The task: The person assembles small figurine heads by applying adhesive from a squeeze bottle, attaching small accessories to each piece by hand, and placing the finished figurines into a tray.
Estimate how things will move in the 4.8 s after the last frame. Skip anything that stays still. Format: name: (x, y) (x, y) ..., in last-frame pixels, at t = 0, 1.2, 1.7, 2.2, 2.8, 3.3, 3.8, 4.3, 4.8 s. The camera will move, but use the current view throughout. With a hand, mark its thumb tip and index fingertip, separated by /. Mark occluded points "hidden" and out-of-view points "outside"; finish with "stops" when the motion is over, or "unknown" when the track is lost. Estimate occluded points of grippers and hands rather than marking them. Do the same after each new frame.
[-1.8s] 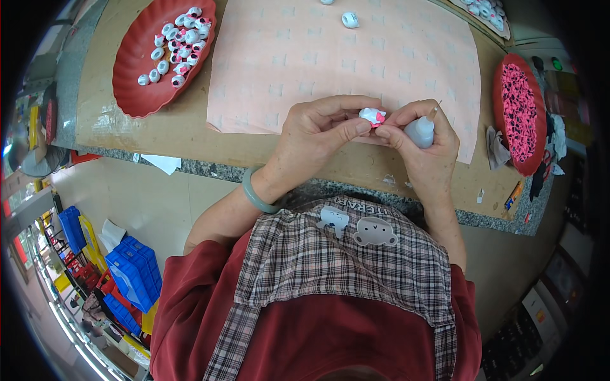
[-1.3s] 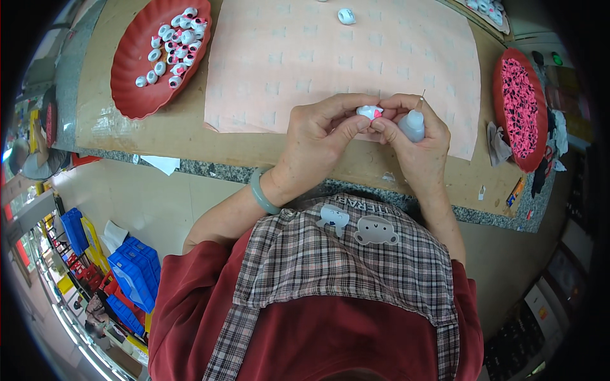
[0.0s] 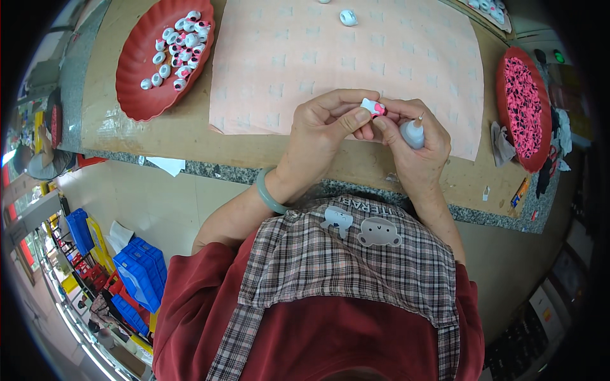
translucent glue squeeze bottle: (413, 133) (422, 131) (425, 123) (422, 119) (419, 120) (430, 133) (412, 133) (424, 126) (468, 122)
white figurine head with pink bow: (373, 108) (381, 116) (383, 109) (382, 110) (380, 109) (283, 49) hidden hidden hidden
white figurine head with pink bow: (348, 17) (348, 17) (348, 17) (348, 17) (348, 17) (348, 17) (348, 17) (364, 34) (381, 84)
small pink and black accessory: hidden (380, 122) (380, 113) (384, 106) (384, 103) hidden hidden hidden hidden
left hand: (366, 114)/(375, 96) (368, 113)/(387, 104) (378, 121)/(387, 96) (377, 116)/(384, 97) (378, 114)/(382, 99) (284, 59)/(284, 40) (306, 26)/(311, 8) (355, 33)/(368, 22) (362, 81)/(382, 64)
right hand: (377, 118)/(386, 107) (386, 122)/(392, 113) (390, 114)/(396, 107) (398, 106)/(395, 110) (395, 107)/(393, 115) (399, 117)/(402, 114) (383, 120)/(387, 117) (414, 117)/(420, 97) (457, 119)/(469, 92)

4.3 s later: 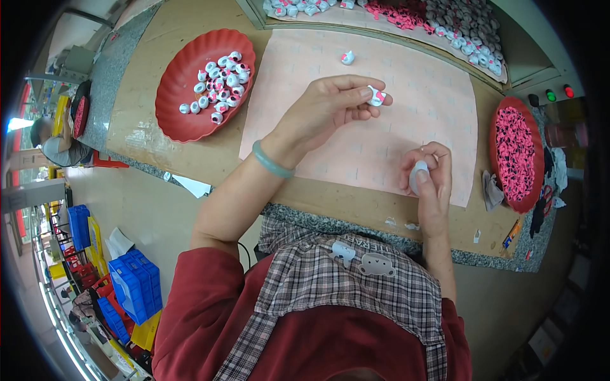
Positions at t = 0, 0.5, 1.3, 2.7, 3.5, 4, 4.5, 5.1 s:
translucent glue squeeze bottle: (418, 176) (454, 172) (453, 180) (445, 183) stops
white figurine head with pink bow: (376, 96) (384, 141) hidden (382, 155) stops
left hand: (368, 96)/(380, 86) (370, 139)/(387, 124) unknown
right hand: (411, 169)/(417, 152) (444, 170)/(457, 146) (459, 184)/(473, 147) (447, 190)/(465, 157) stops

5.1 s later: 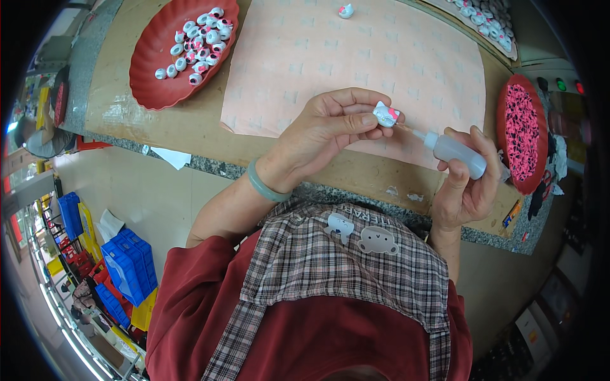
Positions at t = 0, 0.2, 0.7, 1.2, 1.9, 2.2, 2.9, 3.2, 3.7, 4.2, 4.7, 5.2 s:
translucent glue squeeze bottle: (457, 154) (463, 147) (441, 82) outside (456, 44) (454, 92) (428, 138) (422, 140) (422, 146) (411, 143) stops
white figurine head with pink bow: (386, 115) (383, 106) (367, 102) (358, 98) (361, 100) (369, 102) (378, 120) (377, 121) (380, 124) (374, 122) stops
small pink and black accessory: hidden hidden hidden hidden (425, 27) (423, 75) (381, 129) (379, 128) (382, 132) hidden hidden hidden
left hand: (374, 115)/(388, 101) (369, 108)/(384, 92) (355, 103)/(370, 90) (345, 101)/(359, 86) (347, 101)/(363, 88) (357, 104)/(370, 89) (373, 129)/(383, 109) (374, 132)/(382, 110) (374, 129)/(382, 111) (372, 127)/(376, 113) (369, 125)/(371, 111) (369, 126)/(371, 112)
right hand: (460, 162)/(478, 129) (464, 153)/(480, 124) (425, 80)/(434, 65) outside (429, 36)/(422, 19) (425, 86)/(416, 63) (392, 134)/(400, 128) (390, 132)/(401, 126) (386, 135)/(401, 128) (379, 131)/(383, 118) stops

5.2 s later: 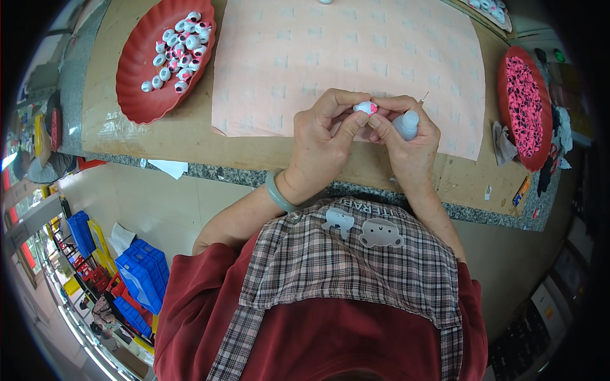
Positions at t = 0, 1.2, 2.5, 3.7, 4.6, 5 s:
translucent glue squeeze bottle: (407, 125) (428, 128) (431, 129) (420, 122) (423, 124) (413, 120)
white figurine head with pink bow: (366, 109) (379, 122) (388, 121) (374, 104) hidden hidden
white figurine head with pink bow: (326, 1) (326, 1) (326, 1) (326, 1) (326, 1) (342, 26)
small pink and black accessory: hidden (379, 128) (392, 129) (374, 105) hidden hidden
left hand: (364, 114)/(365, 99) (365, 115)/(383, 106) (369, 116)/(386, 102) (364, 108)/(375, 89) (314, 4)/outside (343, 14)/(350, 6)
right hand: (375, 115)/(378, 105) (392, 120)/(388, 116) (400, 114)/(398, 109) (402, 106)/(390, 97) (396, 115)/(392, 107) (403, 113)/(406, 79)

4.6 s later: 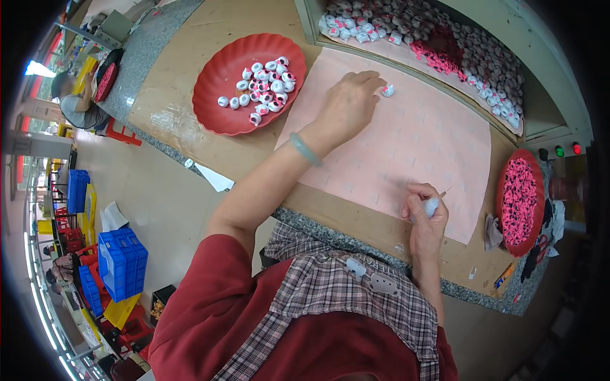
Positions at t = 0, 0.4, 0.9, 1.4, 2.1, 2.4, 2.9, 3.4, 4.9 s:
translucent glue squeeze bottle: (429, 208) (422, 204) (437, 193) (455, 201) (464, 224) (462, 227) (464, 229) (463, 228) (456, 225)
white figurine head with pink bow: (388, 90) (394, 119) (400, 159) (401, 189) (401, 197) stops
left hand: (377, 96)/(382, 83) (393, 108)/(400, 102) (395, 157)/(402, 152) (393, 184)/(410, 178) (397, 201)/(411, 182) (397, 202)/(410, 182) (397, 204)/(412, 184) (397, 200)/(411, 188) (395, 202)/(408, 187)
right hand: (411, 197)/(409, 191) (417, 197)/(425, 171) (435, 188)/(439, 168) (456, 202)/(459, 179) (474, 231)/(484, 198) (472, 236)/(484, 201) (474, 238)/(486, 202) (471, 234)/(485, 202) (462, 228)/(477, 200)

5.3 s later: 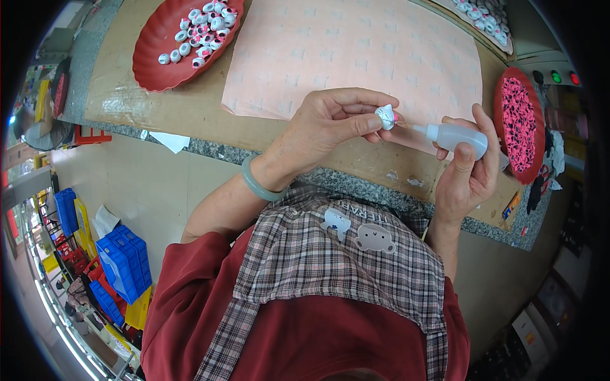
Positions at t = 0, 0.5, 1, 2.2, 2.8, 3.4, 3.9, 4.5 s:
translucent glue squeeze bottle: (458, 139) (459, 147) (456, 149) (461, 147) (456, 147) (457, 148) (451, 151) (458, 145)
white figurine head with pink bow: (386, 117) (385, 118) (381, 110) (383, 114) (383, 114) (380, 112) stops
left hand: (381, 119)/(393, 102) (379, 119)/(392, 104) (375, 112)/(387, 96) (374, 115)/(388, 100) (371, 114)/(387, 100) (369, 112)/(384, 100) stops
right hand: (469, 142)/(476, 107) (463, 152)/(480, 119) (455, 155)/(478, 124) (466, 154)/(479, 118) (462, 153)/(477, 119) (460, 154)/(477, 121) (450, 155)/(471, 125) (462, 155)/(476, 118)

